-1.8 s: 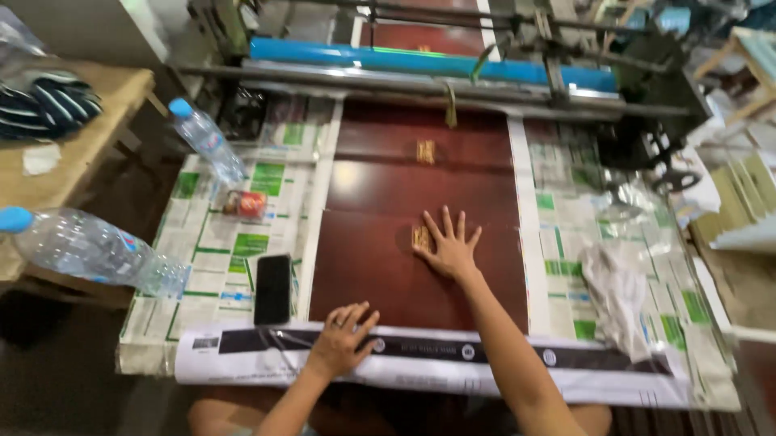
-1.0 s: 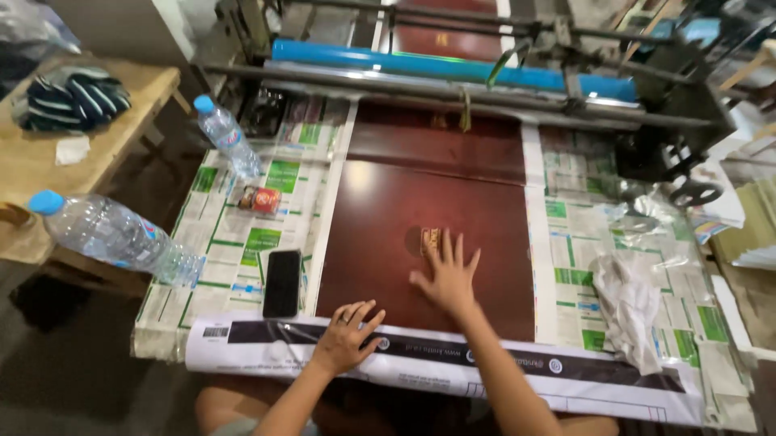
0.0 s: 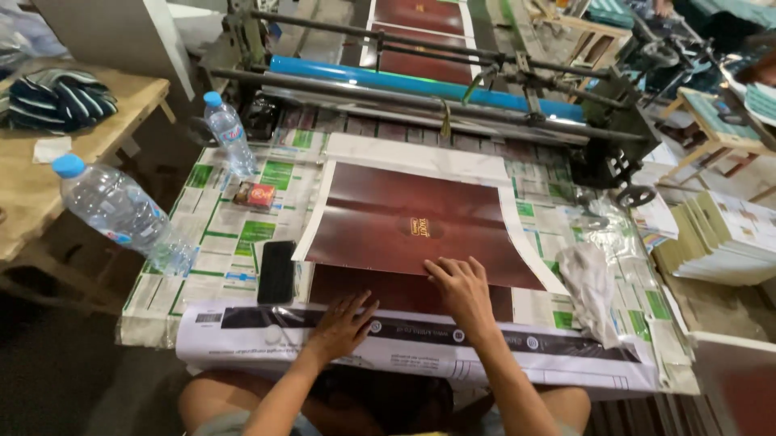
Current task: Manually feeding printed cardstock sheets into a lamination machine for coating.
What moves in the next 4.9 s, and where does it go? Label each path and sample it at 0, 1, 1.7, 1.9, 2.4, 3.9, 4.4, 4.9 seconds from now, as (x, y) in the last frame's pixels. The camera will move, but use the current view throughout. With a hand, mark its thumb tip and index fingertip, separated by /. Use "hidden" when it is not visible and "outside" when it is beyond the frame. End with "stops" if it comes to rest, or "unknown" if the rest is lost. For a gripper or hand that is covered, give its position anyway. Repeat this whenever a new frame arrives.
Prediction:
maroon printed cardstock sheet: (420, 226) (425, 167) (425, 137) (423, 129) (421, 135) hidden hidden hidden
maroon printed cardstock sheet: (394, 292) (394, 292) (394, 292) (394, 292) (411, 225) (421, 160) (421, 144) (421, 131)
left hand: (369, 328)/(376, 305) (371, 318)/(376, 289) (367, 310)/(371, 281) (365, 308)/(370, 278) (369, 311)/(376, 284) (373, 323)/(378, 291) (373, 323)/(379, 291) (371, 317)/(377, 287)
right hand: (429, 284)/(424, 266) (409, 257)/(420, 228) (407, 221)/(419, 193) (405, 214)/(419, 187) (414, 306)/(419, 268) (412, 242)/(424, 213) (409, 225)/(422, 196) (400, 280)/(415, 239)

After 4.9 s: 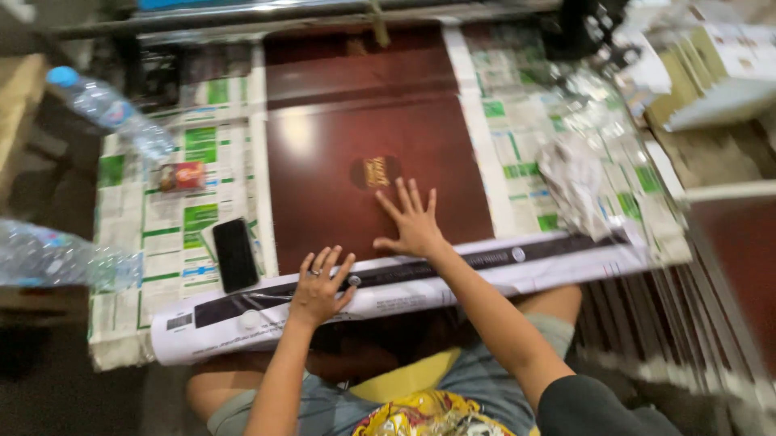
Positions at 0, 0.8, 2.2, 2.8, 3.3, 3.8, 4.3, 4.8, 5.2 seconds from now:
maroon printed cardstock sheet: (376, 173) (372, 183) (359, 93) (342, 88) (313, 63) (313, 63) hidden hidden hidden
maroon printed cardstock sheet: hidden (364, 190) (364, 190) (364, 190) (364, 190) (361, 183) (350, 182) (326, 182) (329, 164)
left hand: (353, 286)/(351, 254) (356, 304)/(361, 274) (363, 298)/(363, 264) (377, 279)/(377, 248) (382, 274)/(375, 234) stops
right hand: (376, 237)/(383, 188) (400, 230)/(398, 211) (384, 187)/(391, 148) (389, 151)/(396, 113) (391, 184)/(397, 143) (421, 229)/(403, 187) (437, 193)/(425, 182) (408, 230)/(404, 200) (409, 219)/(412, 181)

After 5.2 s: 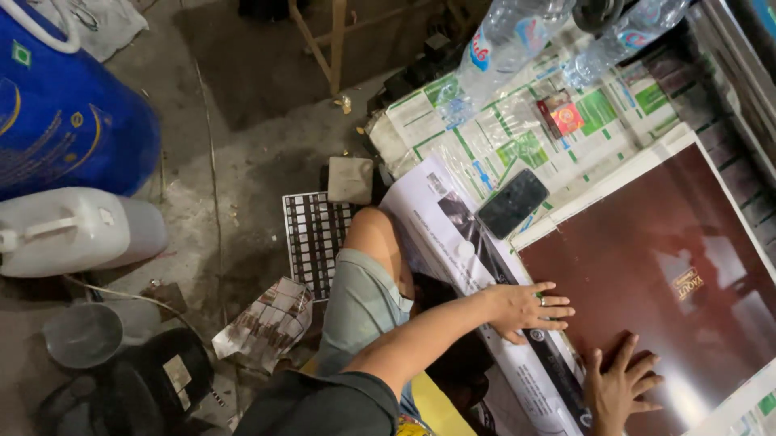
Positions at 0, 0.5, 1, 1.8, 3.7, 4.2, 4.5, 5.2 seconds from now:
maroon printed cardstock sheet: (687, 285) (680, 240) (661, 219) (721, 234) hidden hidden hidden hidden
maroon printed cardstock sheet: (592, 297) (592, 297) (592, 297) (592, 297) hidden (561, 261) (573, 254) (612, 226)
left hand: (522, 342)/(566, 327) (519, 335)/(563, 315) (520, 337)/(563, 318) (519, 342)/(562, 325) (533, 315)/(565, 287) (530, 319)/(556, 292) (528, 318)/(554, 291) (529, 313)/(555, 286)
right hand: (593, 350)/(634, 338) (635, 304)/(670, 290) (648, 294)/(688, 283) (659, 300)/(695, 287) (637, 369)/(657, 351) (569, 326)/(604, 314) (599, 300)/(631, 291) (654, 254)/(683, 248)

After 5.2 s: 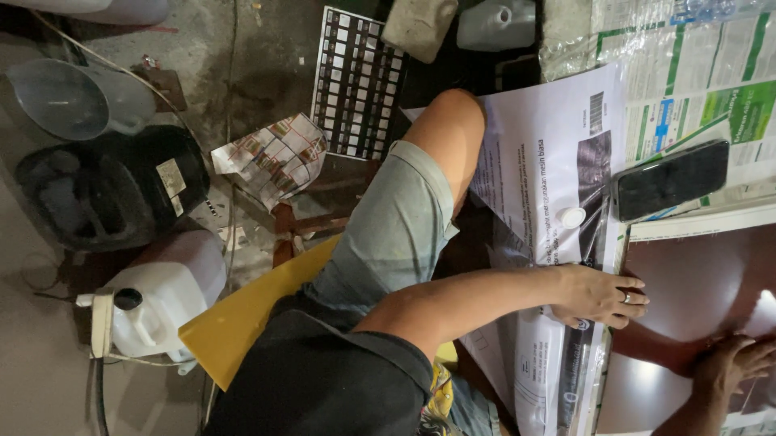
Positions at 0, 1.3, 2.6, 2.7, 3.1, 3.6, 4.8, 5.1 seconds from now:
maroon printed cardstock sheet: (673, 327) outside outside outside outside outside hidden hidden
left hand: (574, 327)/(623, 317) (566, 347)/(625, 356) (570, 347)/(628, 356) (571, 347)/(629, 354) (574, 346)/(633, 355) (578, 349)/(646, 367) (578, 346)/(642, 359) (576, 345)/(640, 358)
right hand: (749, 334)/outside (619, 418)/(650, 403) (703, 371)/(754, 385) (719, 370)/(768, 383) (661, 356)/(713, 375) (607, 378)/(676, 390) (663, 382)/(709, 396) (686, 374)/(734, 388)

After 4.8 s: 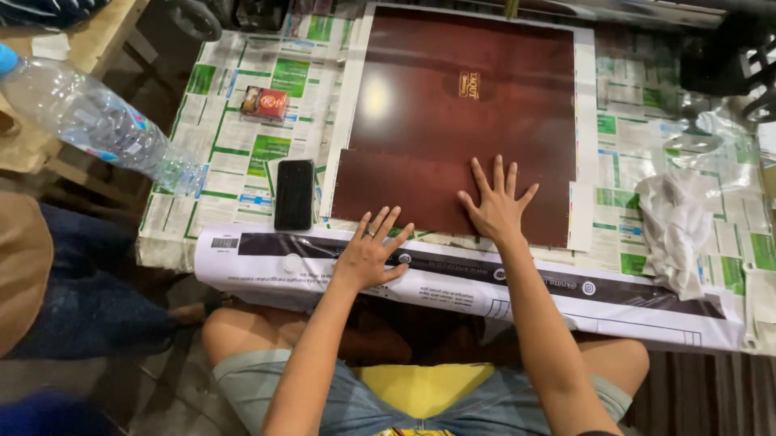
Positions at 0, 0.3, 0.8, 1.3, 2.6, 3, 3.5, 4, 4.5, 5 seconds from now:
maroon printed cardstock sheet: (468, 87) (471, 67) (476, 49) (477, 54) hidden hidden hidden hidden hidden hidden
maroon printed cardstock sheet: (446, 197) (446, 197) (446, 197) (446, 197) (464, 144) (464, 111) (469, 67) (466, 35) stops
maroon printed cardstock sheet: hidden hidden hidden hidden hidden (453, 197) (453, 197) (453, 197) (456, 161) (463, 170)
right hand: (459, 195)/(474, 161) (454, 176)/(471, 141) (451, 155)/(471, 120) (454, 271)/(454, 234) (460, 247)/(471, 214) (453, 220)/(470, 183) (457, 174)/(477, 136) (456, 145)/(477, 107) (454, 234)/(458, 190) (481, 210)/(478, 196)

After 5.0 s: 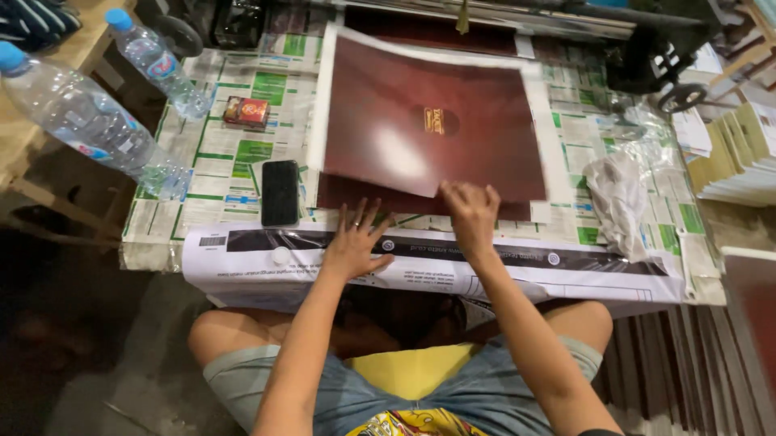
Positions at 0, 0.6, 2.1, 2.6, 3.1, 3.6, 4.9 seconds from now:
maroon printed cardstock sheet: (434, 120) (427, 100) (442, 47) (442, 47) hidden hidden hidden
maroon printed cardstock sheet: (406, 202) (406, 202) (429, 138) (429, 137) (428, 119) (433, 80) (433, 55)
right hand: (451, 192)/(448, 180) (433, 192)/(445, 160) (425, 221)/(444, 177) (443, 186)/(445, 169) (430, 215)/(443, 182) (434, 171)/(446, 142) (430, 218)/(438, 181)

